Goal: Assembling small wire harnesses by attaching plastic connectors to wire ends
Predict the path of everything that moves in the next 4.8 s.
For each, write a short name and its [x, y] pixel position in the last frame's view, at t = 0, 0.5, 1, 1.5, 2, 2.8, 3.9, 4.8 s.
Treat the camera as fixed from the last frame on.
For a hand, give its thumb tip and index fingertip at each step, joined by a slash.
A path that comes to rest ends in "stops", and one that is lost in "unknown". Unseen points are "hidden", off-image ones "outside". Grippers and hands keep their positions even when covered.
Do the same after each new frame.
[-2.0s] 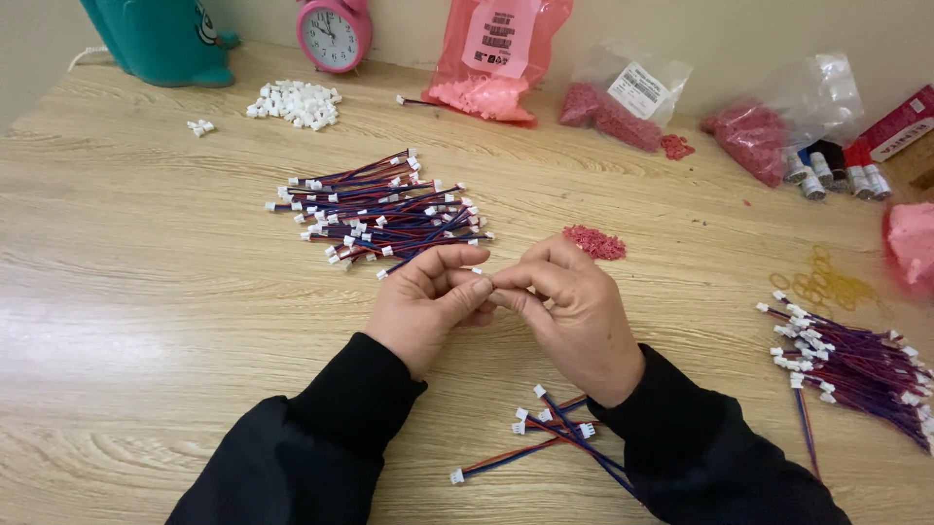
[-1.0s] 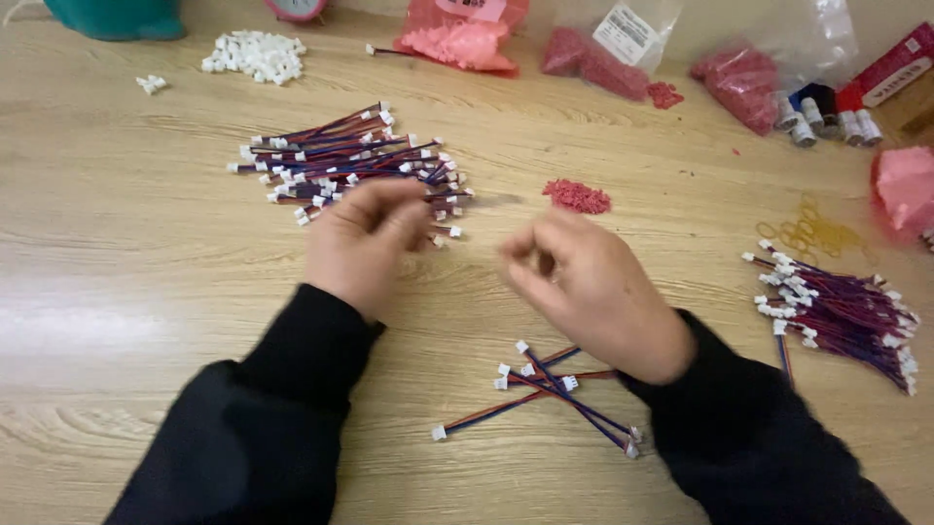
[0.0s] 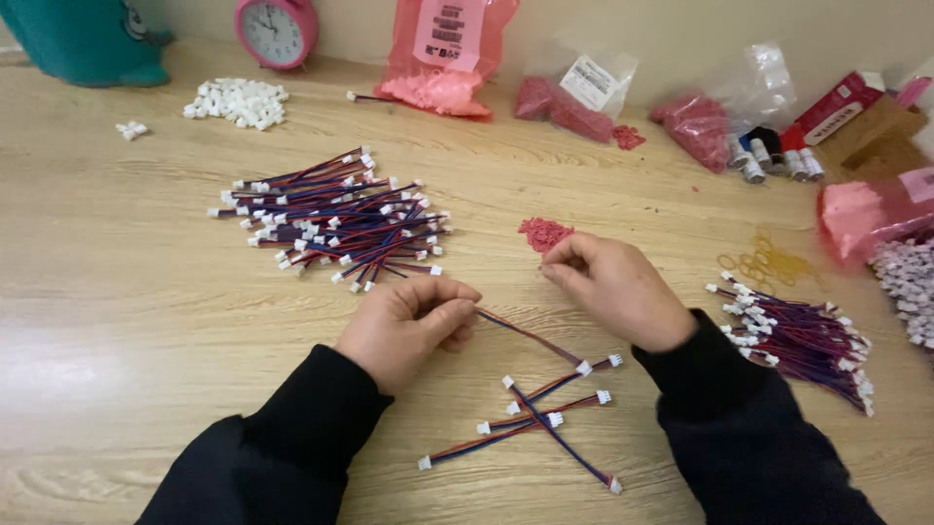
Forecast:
red and blue wire harness with white connectors: [531, 337] [514, 309] [503, 324] [473, 292] [478, 284] [476, 287] [492, 288] hidden
red and blue wire harness with white connectors: [556, 436] [556, 436] [556, 436] [556, 436] [556, 436] [556, 436] [556, 436] [533, 358]
left hand: [471, 306]/[477, 301] [460, 303]/[465, 292] [457, 292]/[462, 284] [452, 293]/[455, 281] [452, 285]/[451, 273] [453, 285]/[445, 266] [453, 278]/[449, 255] [488, 322]/[493, 328]
right hand: [549, 272]/[548, 263] [538, 267]/[542, 264] [536, 254]/[529, 243] [477, 284]/[474, 270] [470, 281]/[461, 271] [456, 291]/[460, 276] [465, 287]/[454, 275] [541, 377]/[558, 371]

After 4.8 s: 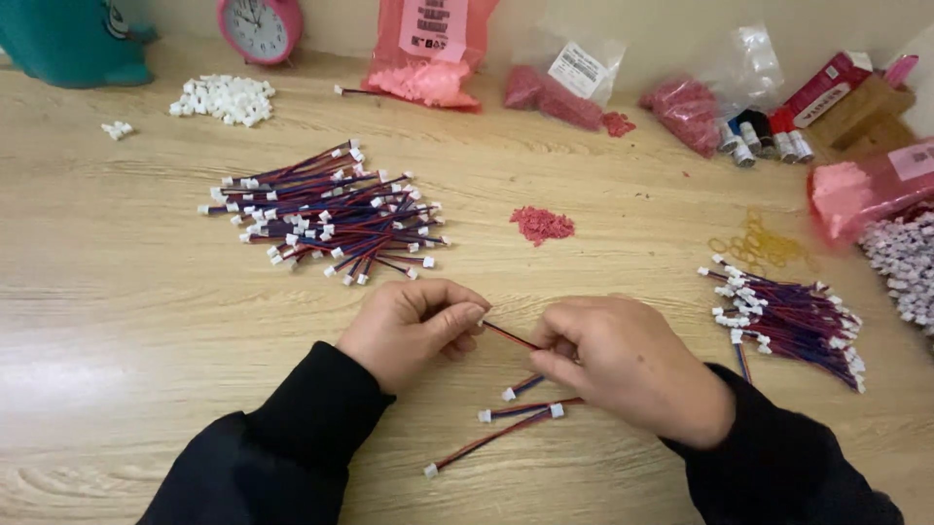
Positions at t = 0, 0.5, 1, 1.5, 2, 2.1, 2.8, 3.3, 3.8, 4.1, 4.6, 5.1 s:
red and blue wire harness with white connectors: [525, 343] [517, 326] [512, 325] [507, 333] [496, 296] [497, 300] [469, 272] [464, 273] [457, 274] [450, 273] [458, 272] [462, 277]
left hand: [480, 309]/[485, 315] [456, 297]/[460, 290] [452, 297]/[460, 289] [454, 294]/[460, 297] [443, 279]/[447, 277] [445, 282]/[447, 280] [412, 260]/[420, 252] [414, 260]/[422, 251] [428, 268]/[436, 259] [429, 269]/[436, 259] [440, 270]/[431, 254] [446, 280]/[438, 254]
right hand: [533, 361]/[550, 355] [552, 258]/[539, 251] [551, 282]/[547, 272] [544, 261]/[542, 259] [533, 250]/[524, 237] [536, 246]/[527, 232] [470, 326]/[469, 316] [469, 317]/[474, 311] [473, 291]/[466, 293] [461, 282]/[458, 271] [464, 275]/[458, 262] [450, 285]/[444, 268]

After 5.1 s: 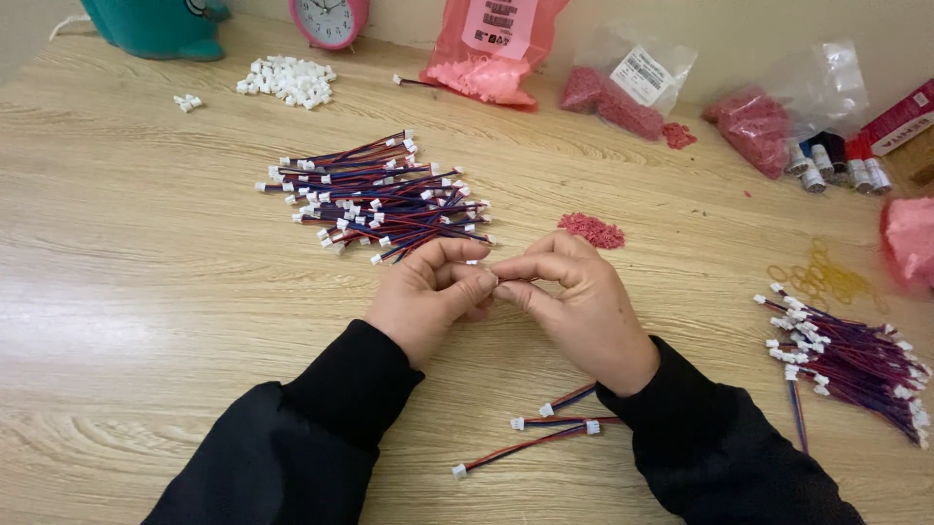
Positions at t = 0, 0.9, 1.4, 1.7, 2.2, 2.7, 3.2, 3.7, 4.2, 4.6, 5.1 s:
red and blue wire harness with white connectors: [514, 280] [521, 282] [523, 283] [537, 287] [543, 284] hidden hidden hidden hidden hidden hidden
red and blue wire harness with white connectors: [585, 389] [585, 389] [585, 389] [585, 389] [585, 389] [579, 374] [560, 310] [551, 310] [556, 314] [544, 293] [517, 285]
left hand: [491, 280]/[484, 253] [490, 278]/[484, 248] [492, 277]/[486, 248] [485, 274]/[480, 243] [498, 269]/[496, 237] [395, 216]/[388, 183] [506, 301]/[512, 291] [501, 305]/[506, 289] [500, 293]/[507, 287] [490, 283]/[501, 272] [487, 274]/[495, 264]
right hand: [497, 287]/[493, 269] [503, 279]/[495, 275] [505, 276]/[495, 277] [508, 281]/[496, 278] [508, 281]/[496, 270] [574, 369]/[589, 369] [603, 262]/[596, 258] [605, 272]/[601, 263] [577, 264]/[579, 263] [561, 263]/[551, 253] [508, 292]/[503, 275]

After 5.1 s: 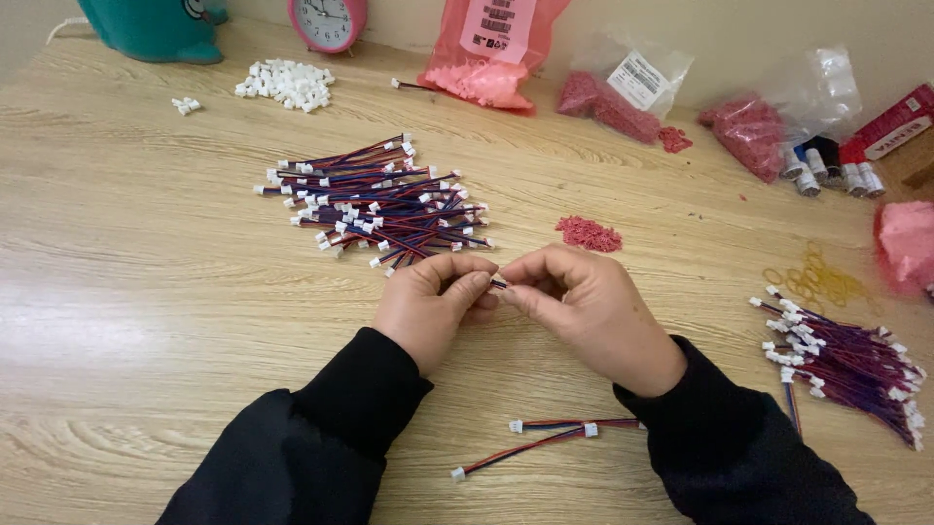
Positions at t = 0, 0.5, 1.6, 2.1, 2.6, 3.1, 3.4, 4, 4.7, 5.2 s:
red and blue wire harness with white connectors: [514, 287] [535, 284] [539, 296] hidden hidden hidden hidden hidden hidden hidden
red and blue wire harness with white connectors: [579, 423] [579, 423] [579, 423] [579, 423] [549, 354] [555, 339] stops
left hand: [485, 277]/[492, 267] [484, 273]/[480, 256] [497, 284]/[492, 264] [409, 220]/[404, 210] [538, 353]/[544, 338] [507, 323]/[511, 309] [505, 322]/[510, 306] [504, 325]/[512, 311] stops
right hand: [505, 294]/[501, 277] [499, 284]/[493, 268] [511, 294]/[501, 284] [530, 401]/[539, 381] [548, 372]/[560, 371] [598, 258]/[582, 249] [607, 263]/[600, 249] [580, 289]/[577, 283] [553, 279]/[561, 276] [529, 258]/[531, 251]

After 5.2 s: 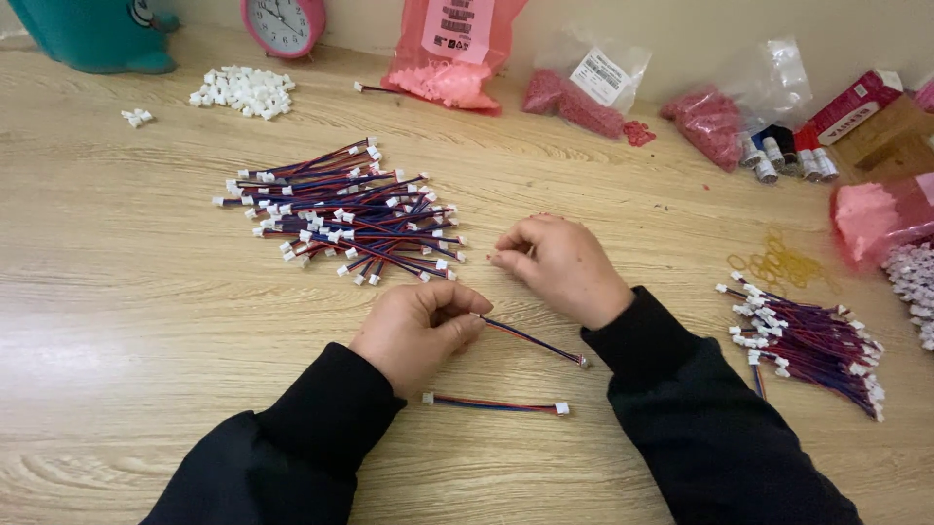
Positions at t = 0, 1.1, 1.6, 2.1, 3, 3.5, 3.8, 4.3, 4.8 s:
red and blue wire harness with white connectors: [533, 340] [477, 286] [498, 278] [503, 278] [500, 292] hidden hidden hidden hidden
red and blue wire harness with white connectors: [495, 405] [495, 405] [495, 405] [495, 405] [495, 405] [471, 408] [501, 328] [519, 338] [518, 331]
left hand: [476, 328]/[486, 314] [460, 284]/[465, 273] [462, 280]/[455, 256] [461, 283]/[454, 258] [466, 285]/[468, 255] [342, 221]/[330, 190] [472, 325]/[479, 300] [464, 312]/[468, 306] [462, 312]/[466, 301]
right hand: [500, 257]/[501, 251] [485, 283]/[479, 268] [476, 277]/[472, 271] [462, 286]/[468, 268] [473, 295]/[465, 287] [462, 416]/[479, 404] [505, 330]/[514, 329] [544, 277]/[541, 271] [533, 274]/[534, 269]

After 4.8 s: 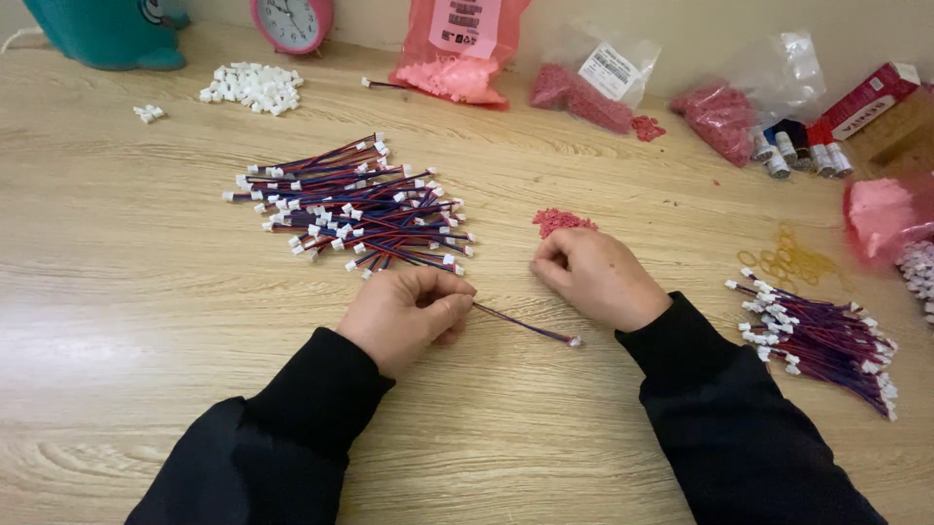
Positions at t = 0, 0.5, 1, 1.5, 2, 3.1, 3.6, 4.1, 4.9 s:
red and blue wire harness with white connectors: [524, 325] [522, 322] [522, 319] [523, 321] [514, 303] [485, 270] [494, 271] [502, 279] hidden
left hand: [468, 306]/[472, 295] [467, 305]/[473, 293] [466, 304]/[471, 293] [468, 306]/[472, 297] [461, 293]/[463, 287] [453, 263]/[446, 248] [459, 271]/[453, 250] [461, 272]/[455, 245] [339, 204]/[332, 180]
right hand: [538, 268]/[540, 263] [531, 264]/[533, 256] [533, 258]/[532, 254] [539, 267]/[542, 261] [527, 254]/[523, 242] [468, 268]/[460, 259] [457, 275]/[460, 266] [474, 280]/[467, 269] [676, 252]/[671, 240]

